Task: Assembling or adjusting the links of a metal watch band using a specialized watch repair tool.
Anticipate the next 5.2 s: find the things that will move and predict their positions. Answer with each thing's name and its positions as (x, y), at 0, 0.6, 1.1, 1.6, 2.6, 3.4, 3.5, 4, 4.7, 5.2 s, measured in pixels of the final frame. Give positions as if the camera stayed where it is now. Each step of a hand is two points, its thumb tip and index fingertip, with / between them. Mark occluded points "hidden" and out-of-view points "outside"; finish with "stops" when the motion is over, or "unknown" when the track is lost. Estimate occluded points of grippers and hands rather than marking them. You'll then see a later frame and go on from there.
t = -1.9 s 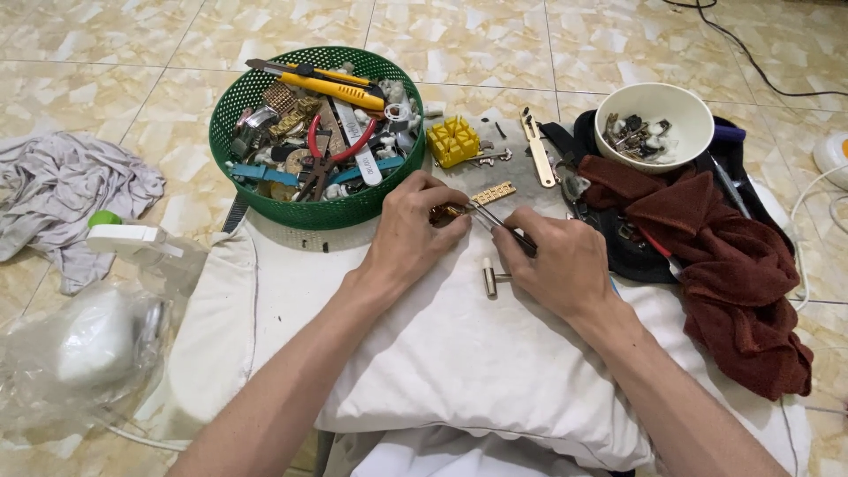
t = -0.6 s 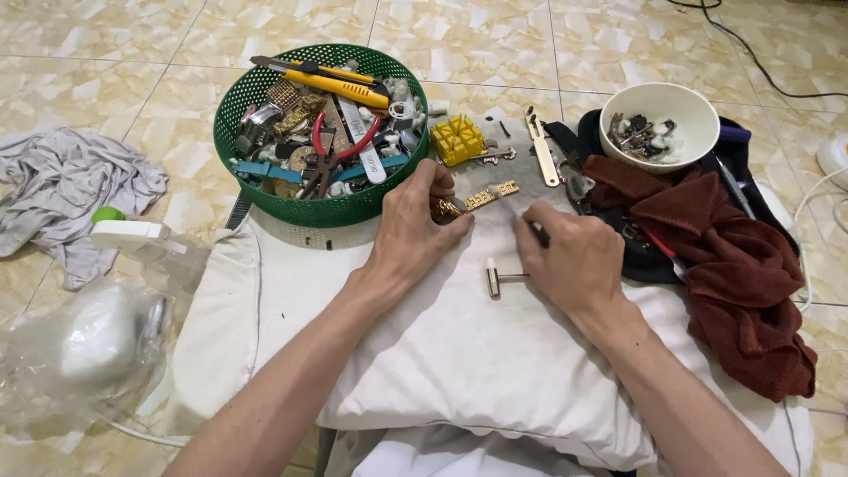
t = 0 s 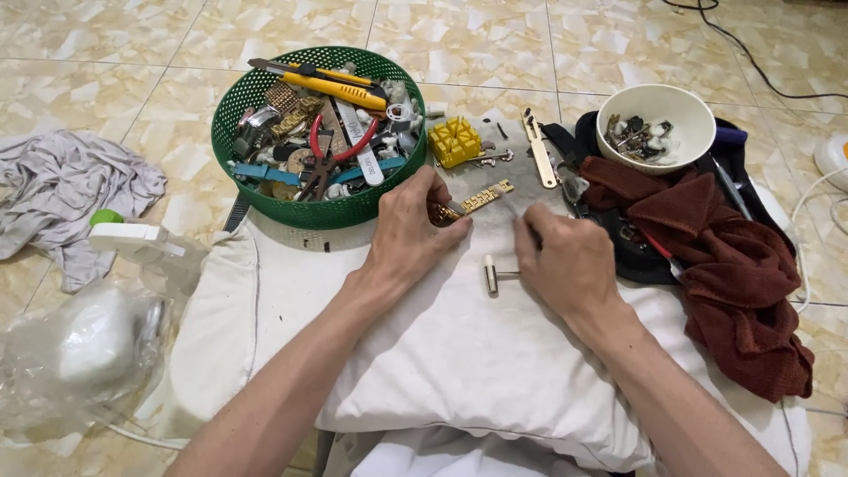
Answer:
metal tweezers with dark grip: (523, 221) (514, 224) (526, 213) (500, 237) (512, 231) (520, 235) (504, 239) (513, 231) (523, 222) (523, 232)
right hand: (521, 220)/(527, 233) (506, 221)/(516, 232) (529, 215)/(533, 224) (501, 234)/(505, 244) (506, 232)/(512, 236) (513, 230)/(518, 236) (500, 233)/(505, 239) (508, 228)/(512, 234) (515, 220)/(523, 225) (514, 225)/(522, 231)

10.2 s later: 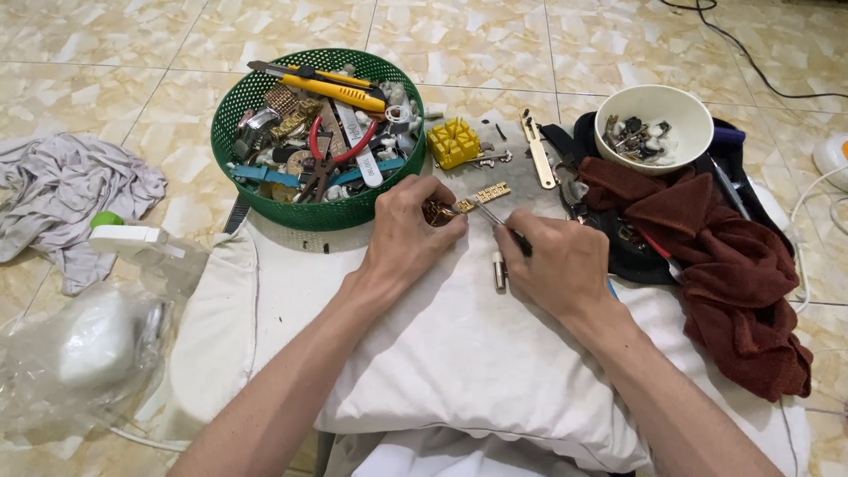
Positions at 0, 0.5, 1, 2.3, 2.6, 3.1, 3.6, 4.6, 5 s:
metal tweezers with dark grip: (506, 229) (512, 220) (507, 226) (514, 233) (518, 216) (511, 225) (513, 219) (498, 228) (505, 223)
left hand: (464, 219)/(450, 205) (465, 204)/(456, 204) (454, 195)/(458, 196) (457, 196)/(459, 198) stops
right hand: (503, 229)/(512, 232) (511, 221)/(518, 227) (505, 225)/(512, 232) (497, 228)/(507, 231) (512, 213)/(520, 221) (504, 221)/(514, 227) (506, 218)/(515, 222) (492, 232)/(500, 236) (501, 224)/(510, 232)

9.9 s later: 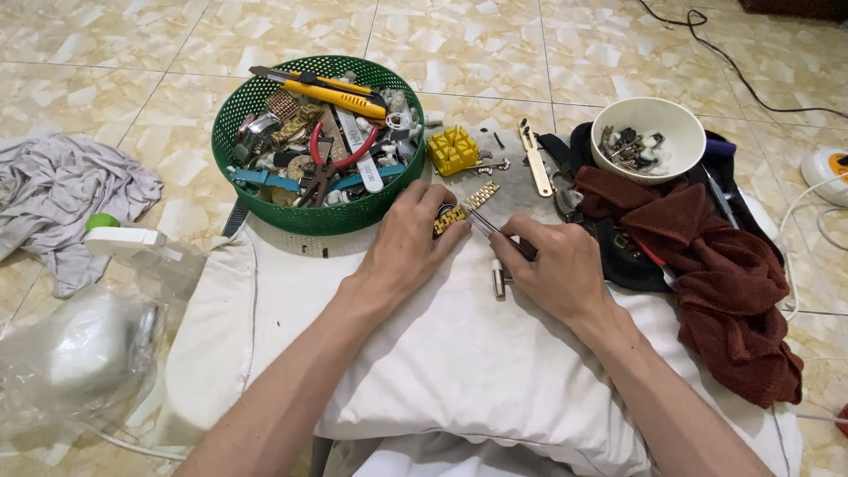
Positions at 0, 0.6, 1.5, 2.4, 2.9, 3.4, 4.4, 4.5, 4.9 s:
metal tweezers with dark grip: (504, 235) (514, 232) (505, 235) (520, 218) (521, 218) (510, 237) (516, 228) (517, 229) (510, 229)
right hand: (500, 234)/(507, 240) (504, 229)/(508, 233) (499, 234)/(505, 239) (519, 218)/(521, 223) (522, 221)/(524, 225) (501, 235)/(504, 238) (513, 225)/(516, 230) stops

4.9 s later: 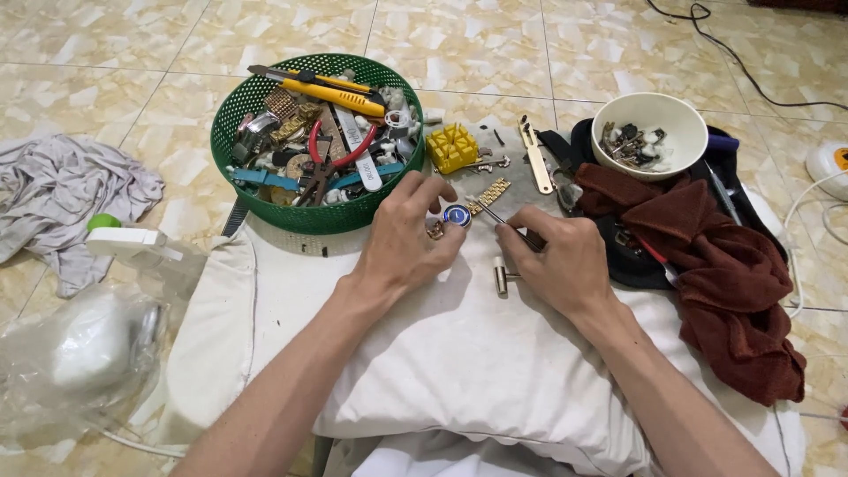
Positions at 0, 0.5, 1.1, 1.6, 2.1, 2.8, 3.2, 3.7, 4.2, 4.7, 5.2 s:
left hand: (454, 222)/(452, 203) (466, 228)/(451, 211) (471, 225)/(455, 211) (472, 225)/(459, 204) (471, 222)/(472, 203) (469, 225)/(470, 193) (468, 228)/(453, 204) stops

